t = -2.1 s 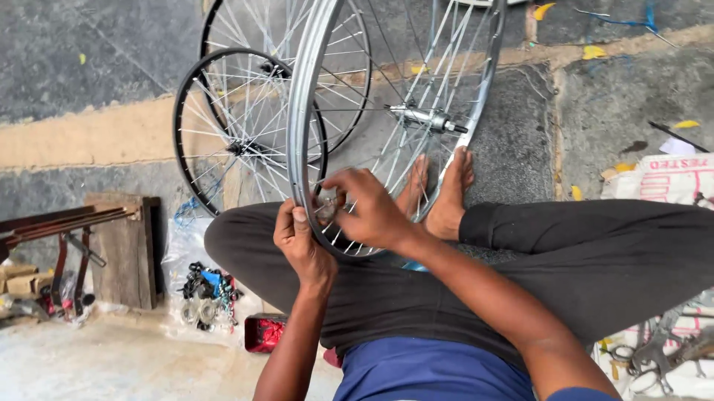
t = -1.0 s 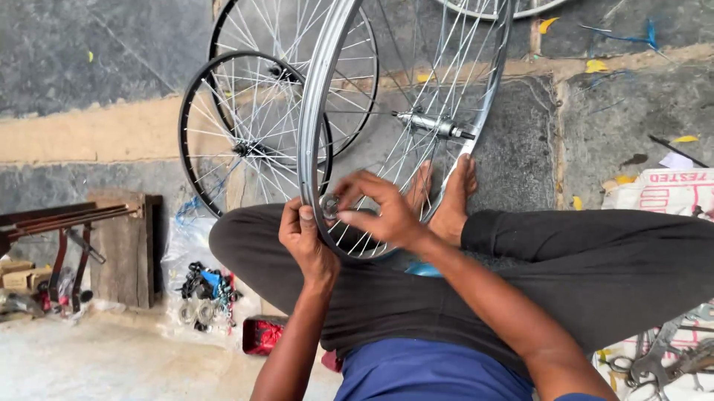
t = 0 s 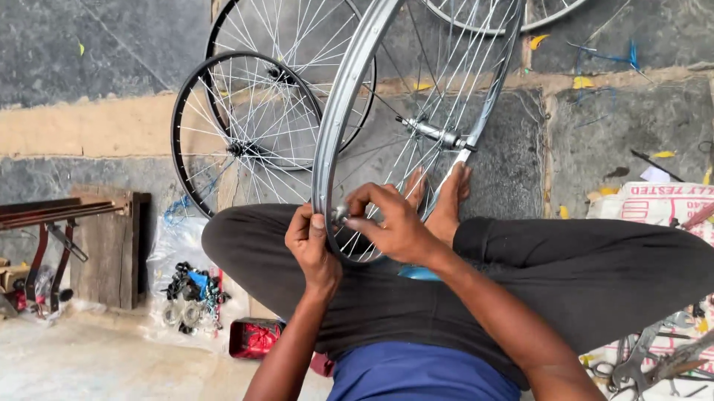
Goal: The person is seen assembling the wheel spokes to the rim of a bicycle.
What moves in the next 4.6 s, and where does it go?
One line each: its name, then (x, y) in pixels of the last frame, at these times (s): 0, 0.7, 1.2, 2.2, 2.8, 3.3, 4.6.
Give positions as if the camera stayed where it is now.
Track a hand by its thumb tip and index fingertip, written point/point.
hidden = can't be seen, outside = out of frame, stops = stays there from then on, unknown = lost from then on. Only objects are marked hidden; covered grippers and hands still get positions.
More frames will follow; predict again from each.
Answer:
small round metal spoke wrench: (340, 214) (341, 213) (342, 209) (345, 216) (360, 193) (332, 200) (328, 199)
left hand: (315, 218)/(324, 222) (318, 219)/(324, 220) (314, 211)/(321, 206) (319, 212)/(328, 209) (316, 196)/(316, 214) (303, 201)/(310, 203) (303, 200)/(310, 196)
right hand: (351, 228)/(347, 213) (344, 209)/(337, 205) (354, 230)/(348, 212) (351, 225)/(345, 192) (354, 212)/(357, 192) (337, 210)/(331, 191) (330, 202)/(323, 174)

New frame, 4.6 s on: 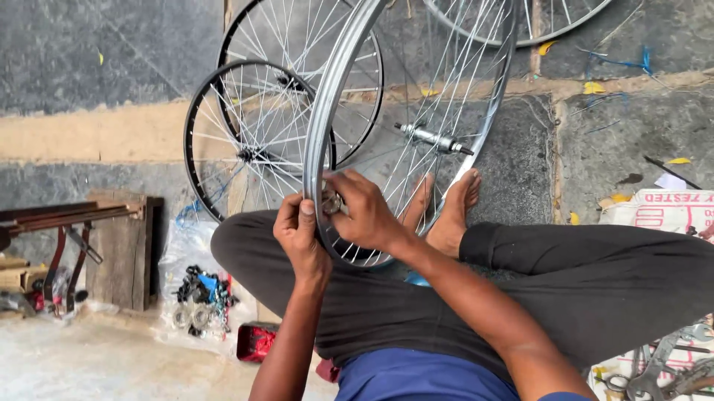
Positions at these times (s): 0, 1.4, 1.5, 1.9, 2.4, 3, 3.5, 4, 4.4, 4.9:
small round metal spoke wrench: (331, 202) (343, 214) (350, 204) (338, 213) (335, 213) (338, 210) (335, 211) (338, 209) (337, 203) (335, 203)
left hand: (307, 202)/(314, 198) (322, 212)/(325, 212) (322, 212)/(327, 209) (312, 212)/(318, 206) (312, 209)/(321, 205) (315, 207)/(323, 205) (314, 206)/(323, 204) (306, 189)/(315, 203) (313, 207)/(320, 216) (309, 206)/(317, 201)
right hand: (333, 204)/(327, 177) (349, 225)/(343, 203) (356, 215)/(349, 198) (346, 226)/(339, 209) (344, 226)/(342, 201) (343, 233)/(339, 203) (343, 222)/(343, 190) (340, 222)/(343, 208) (347, 229)/(337, 194) (342, 214)/(337, 191)

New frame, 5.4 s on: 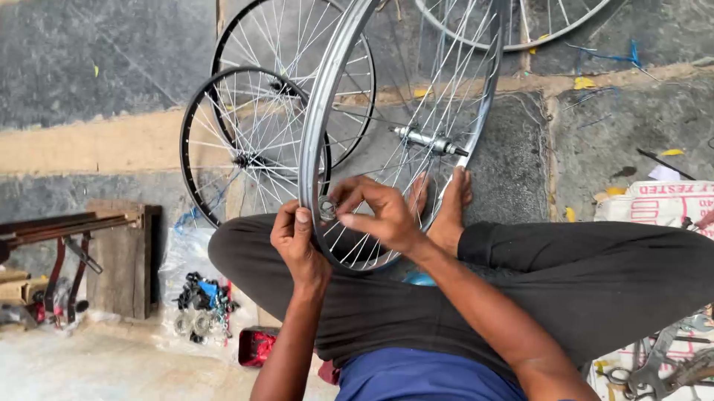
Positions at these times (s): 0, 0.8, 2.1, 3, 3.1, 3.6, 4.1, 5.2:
small round metal spoke wrench: (327, 208) (328, 210) (337, 232) (336, 227) (339, 226) (333, 233) (324, 196) (320, 200)
left hand: (300, 210)/(307, 206) (299, 208)/(304, 205) (312, 230)/(322, 225) (312, 227)/(324, 224) (312, 227)/(324, 224) (302, 217)/(309, 219) (300, 206)/(306, 216) (296, 203)/(304, 199)
right hand: (332, 233)/(325, 204) (332, 219)/(322, 184) (347, 244)/(343, 213) (345, 246)/(336, 216) (347, 233)/(342, 212) (334, 247)/(329, 216) (333, 215)/(322, 183) (332, 215)/(329, 200)

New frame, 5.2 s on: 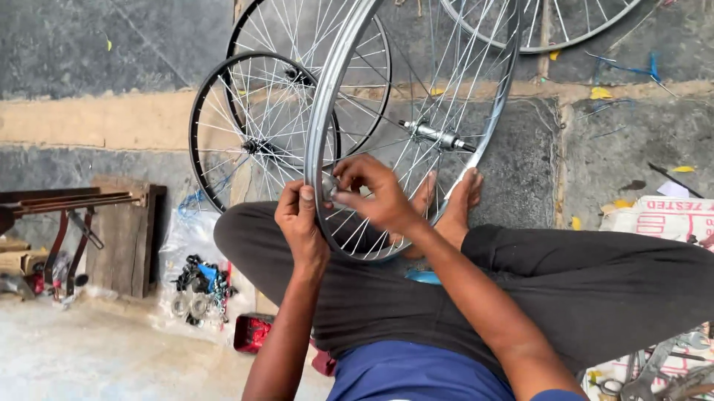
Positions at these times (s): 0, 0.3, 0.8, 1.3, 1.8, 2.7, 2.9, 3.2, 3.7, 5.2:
small round metal spoke wrench: (329, 187) (328, 188) (333, 188) (353, 197) (330, 208) (338, 206) (337, 211) (336, 211) (345, 198) (338, 210)
left hand: (305, 189)/(313, 185) (303, 189)/(311, 185) (306, 186)/(313, 183) (316, 199)/(328, 211) (307, 204)/(317, 191) (312, 207)/(325, 202) (313, 205)/(325, 202) (312, 205)/(325, 202) (302, 185)/(314, 205) (313, 210)/(322, 207)
right hand: (340, 202)/(338, 187) (339, 206)/(334, 191) (340, 200)/(328, 167) (359, 199)/(363, 174) (343, 229)/(337, 196) (350, 226)/(340, 201) (344, 226)/(339, 190) (344, 225)/(337, 194) (344, 214)/(347, 199) (345, 220)/(343, 194)

